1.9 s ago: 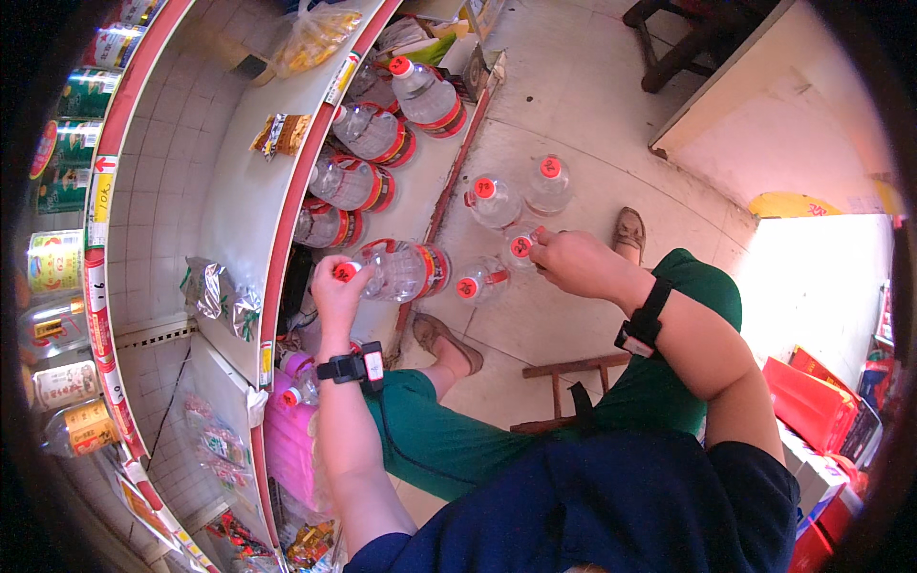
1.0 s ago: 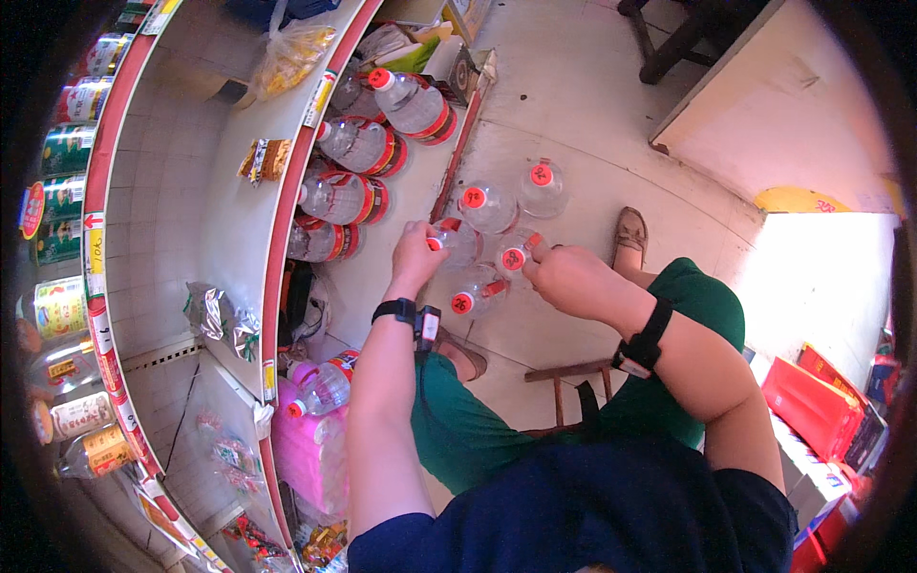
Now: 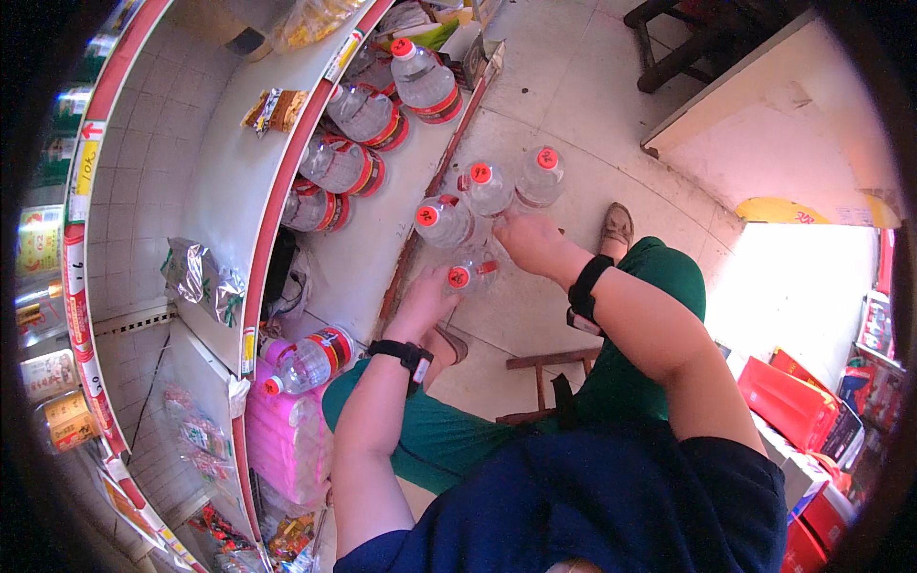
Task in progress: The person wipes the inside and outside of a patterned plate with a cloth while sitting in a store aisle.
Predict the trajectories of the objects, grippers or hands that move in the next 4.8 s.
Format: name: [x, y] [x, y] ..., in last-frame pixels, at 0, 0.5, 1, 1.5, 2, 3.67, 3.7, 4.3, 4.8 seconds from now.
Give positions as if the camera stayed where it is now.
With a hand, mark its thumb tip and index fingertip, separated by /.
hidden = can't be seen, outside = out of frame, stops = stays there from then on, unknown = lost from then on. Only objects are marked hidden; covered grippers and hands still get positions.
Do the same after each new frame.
clear plastic jug with red cap: [507, 229] [506, 238] [539, 237] [570, 231] [585, 223] stops
clear plastic jug with red cap: [473, 271] [476, 269] [486, 264] [512, 256] [508, 249] stops
clear plastic jug with red cap: [315, 209] [315, 209] [315, 209] [315, 209] [315, 209] [360, 270] [359, 270] [429, 302] [450, 271]
left hand: [461, 296]/[451, 266] [465, 285]/[465, 268] [476, 271]/[475, 258] [502, 250]/[497, 229] [304, 213]/[272, 205] [342, 291]/[318, 299] [344, 293]/[320, 301] [384, 301]/[370, 306] [437, 285]/[417, 277]
right hand: [513, 242]/[510, 240] [519, 242]/[514, 233] [558, 240]/[551, 236] [586, 233]/[580, 223] [560, 247]/[550, 234] [575, 251]/[569, 247] [575, 251]/[569, 247] [579, 250]/[573, 247] [568, 249]/[563, 243]

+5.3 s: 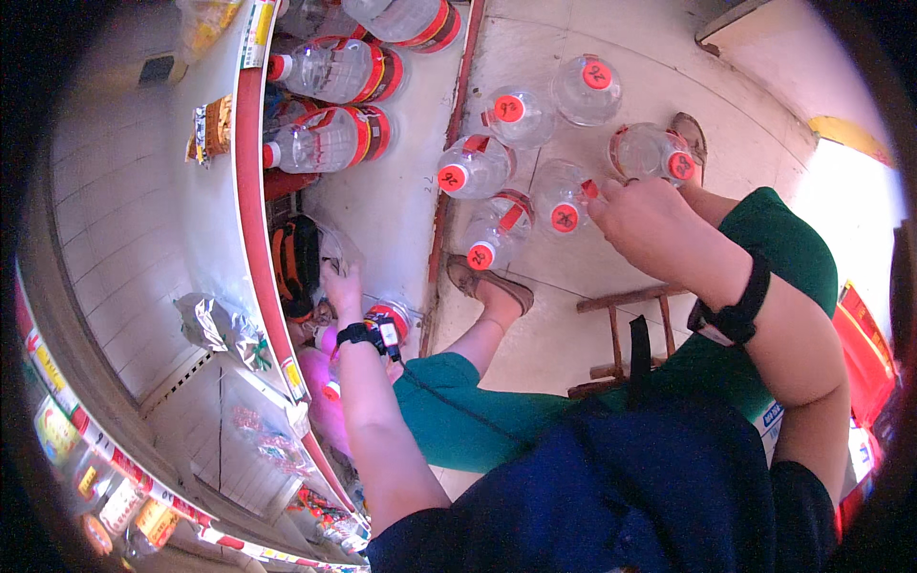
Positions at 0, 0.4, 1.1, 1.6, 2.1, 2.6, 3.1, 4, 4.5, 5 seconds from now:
orange and black flashlight: [295, 262] [295, 262] [295, 262] [295, 262] [295, 262] [308, 245] [324, 252] [388, 448] [496, 569] outside
left hand: [365, 258]/[342, 256] [312, 267]/[288, 271] [359, 259]/[334, 258] [369, 259]/[341, 256] [378, 247]/[349, 248] [314, 262]/[285, 263] [318, 264]/[308, 270] [388, 400]/[363, 392] [525, 501]/[523, 518] [413, 550]/[345, 532]
right hand: [618, 223]/[608, 211] [599, 228]/[586, 208] [608, 221]/[601, 209] [602, 224]/[592, 211] [595, 224]/[581, 212] [589, 224]/[577, 214] [588, 222]/[577, 214] [571, 372]/[553, 352] [572, 507]/[589, 502] [669, 557]/[672, 545]

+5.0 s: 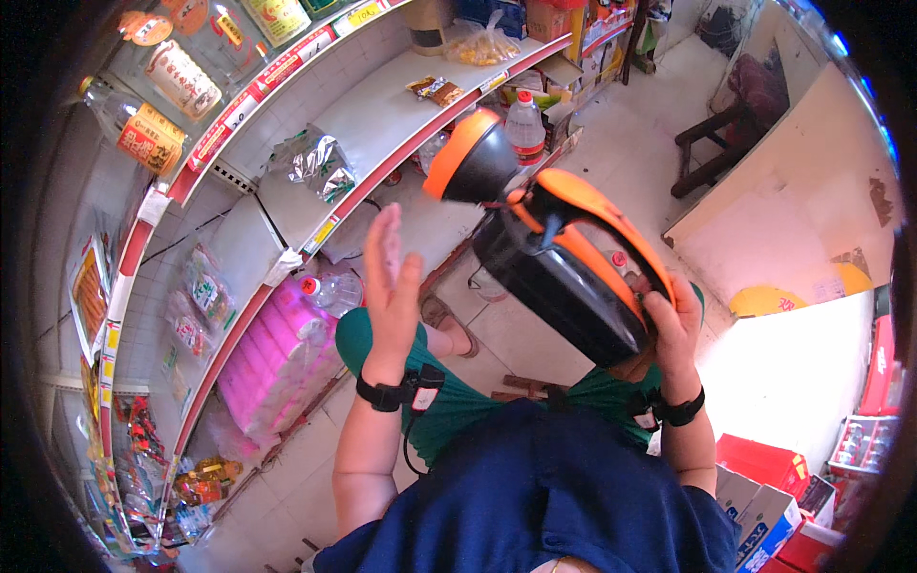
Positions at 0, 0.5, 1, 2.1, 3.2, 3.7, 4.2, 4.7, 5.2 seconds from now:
orange and black flashlight: [552, 258] [641, 200] [659, 216] [581, 228] [529, 270] stops
left hand: [434, 257]/[393, 209] [584, 327]/[580, 253] [592, 238]/[575, 169] [576, 246]/[576, 214] [498, 263]/[509, 268] [503, 266]/[515, 271] [507, 260]/[522, 260] [499, 258]/[515, 257] [501, 258]/[515, 254]
right hand: [648, 294]/[645, 283] [714, 276]/[666, 263] [697, 303]/[672, 284] [592, 306]/[627, 284] [630, 305]/[638, 290] [631, 307]/[634, 293] stops

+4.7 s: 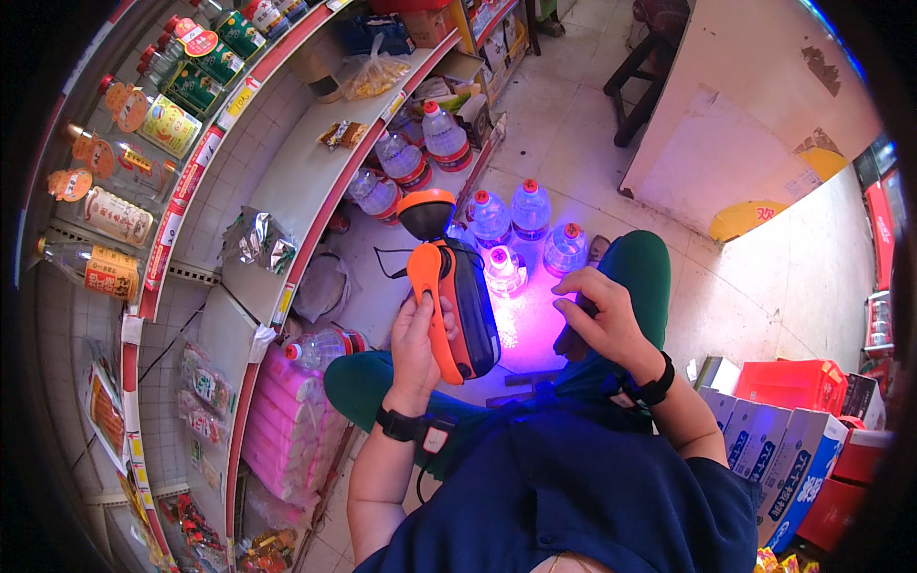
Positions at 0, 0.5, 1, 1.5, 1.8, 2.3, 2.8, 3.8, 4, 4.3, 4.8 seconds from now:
orange and black flashlight: [450, 297] [449, 294] [459, 259] [482, 252] [482, 270] [489, 272] [352, 214] [294, 157] [298, 163] stops
brown cloth: [575, 335] [573, 334] hidden hidden hidden hidden [582, 293] [542, 231] [541, 229] [540, 236] [548, 241]
left hand: [423, 295]/[440, 287] [424, 295]/[438, 285] [465, 281]/[470, 256] [502, 295]/[492, 252] [514, 324]/[499, 272] [523, 332]/[501, 283] [339, 216]/[341, 189] [286, 142]/[284, 145] [284, 150]/[276, 152] [285, 199]/[277, 198] [308, 232]/[302, 219]
right hand: [562, 306]/[562, 292] [562, 304]/[561, 292] [493, 352]/[508, 314] [499, 347]/[504, 310] [496, 366]/[492, 328] [504, 368]/[500, 335] [553, 247]/[543, 226] [517, 204]/[515, 204] [517, 205]/[515, 205] [516, 210]/[515, 210] [522, 215]/[524, 215]

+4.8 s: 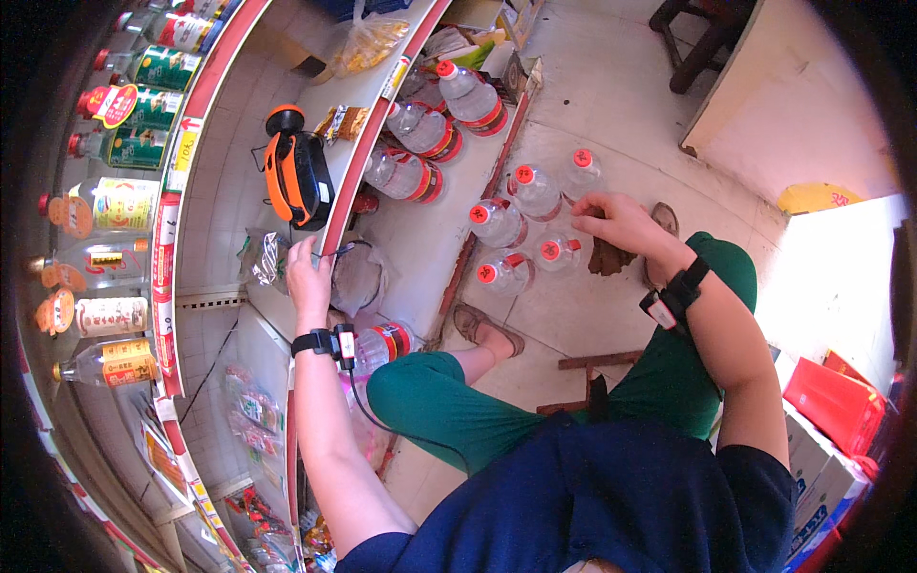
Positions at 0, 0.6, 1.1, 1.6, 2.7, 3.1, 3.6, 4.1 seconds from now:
large blue-rimmed floral plate: [357, 276] [357, 276] [357, 276] [370, 279] [410, 254] [403, 256] [406, 251] [388, 263]
brown cloth: [609, 256] [612, 250] [605, 258] [571, 244] [566, 242] [571, 244] [578, 243] [560, 240]
narrow white wrapping sheet: hidden hidden hidden hidden [406, 263] [397, 266] [400, 261] [380, 273]
wide white wrapping sheet: hidden hidden hidden [370, 271] [412, 244] [405, 246] [409, 240] [390, 251]
left hand: [324, 255]/[313, 243] [280, 243]/[278, 231] [394, 246]/[393, 241] [380, 277]/[391, 283] [417, 282]/[419, 281] [416, 283]/[415, 288] [405, 284]/[395, 289] [382, 299]/[380, 302]
right hand: [577, 223]/[578, 218] [581, 217]/[581, 211] [578, 228]/[579, 220] [553, 224]/[558, 222] [548, 230]/[548, 226] [555, 232]/[555, 229] [558, 230]/[561, 226] [540, 230]/[543, 227]

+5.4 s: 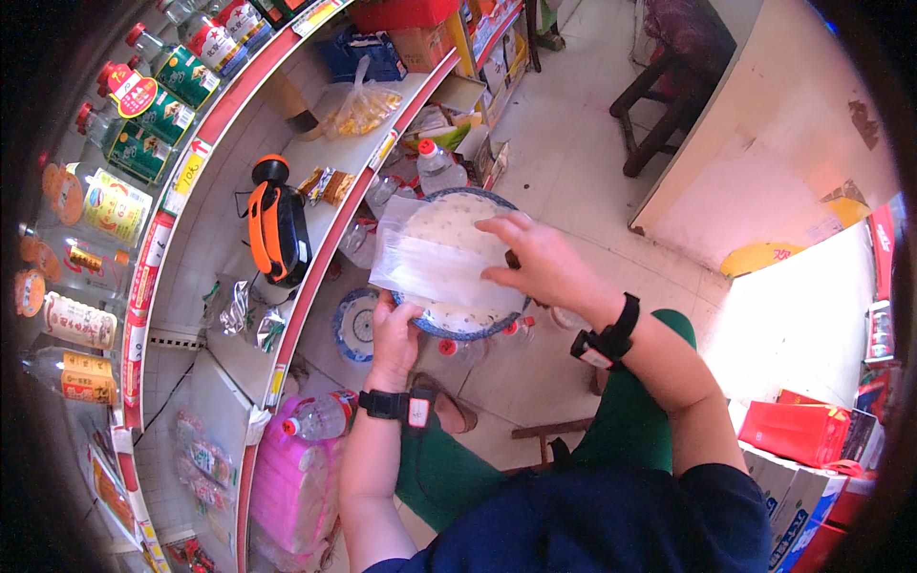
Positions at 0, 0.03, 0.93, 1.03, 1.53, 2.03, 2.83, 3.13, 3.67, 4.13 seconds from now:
large blue-rimmed floral plate: [458, 264] [462, 264] [404, 237] [410, 234] [472, 234] [458, 269] [445, 260] [484, 275] [459, 281] [491, 289]
brown cloth: [513, 261] [511, 263] [542, 284] [533, 299] [546, 298] [580, 232] [486, 237] [447, 254] [482, 230] [454, 240]
narrow white wrapping sheet: [430, 269] [434, 268] [497, 217] [477, 239] [512, 267] [547, 295] hidden hidden hidden hidden
wide white wrapping sheet: [437, 229] [440, 228] [461, 267] [464, 296] [533, 237] stops
left hand: [414, 306]/[407, 274] [417, 306]/[411, 274] [416, 300]/[405, 281] [424, 296]/[414, 278] [443, 279]/[455, 258] [409, 287]/[408, 266] [387, 271]/[404, 258] [419, 271]/[432, 260] [395, 279]/[415, 271] [419, 279]/[431, 273]
right hand: [494, 267]/[489, 230] [492, 270]/[487, 229] [516, 239]/[513, 225] [500, 261]/[493, 243] [507, 268]/[500, 256] [575, 212]/[582, 193] [499, 286]/[471, 268] [476, 277]/[453, 254] [489, 253]/[474, 230] [464, 273]/[444, 253]

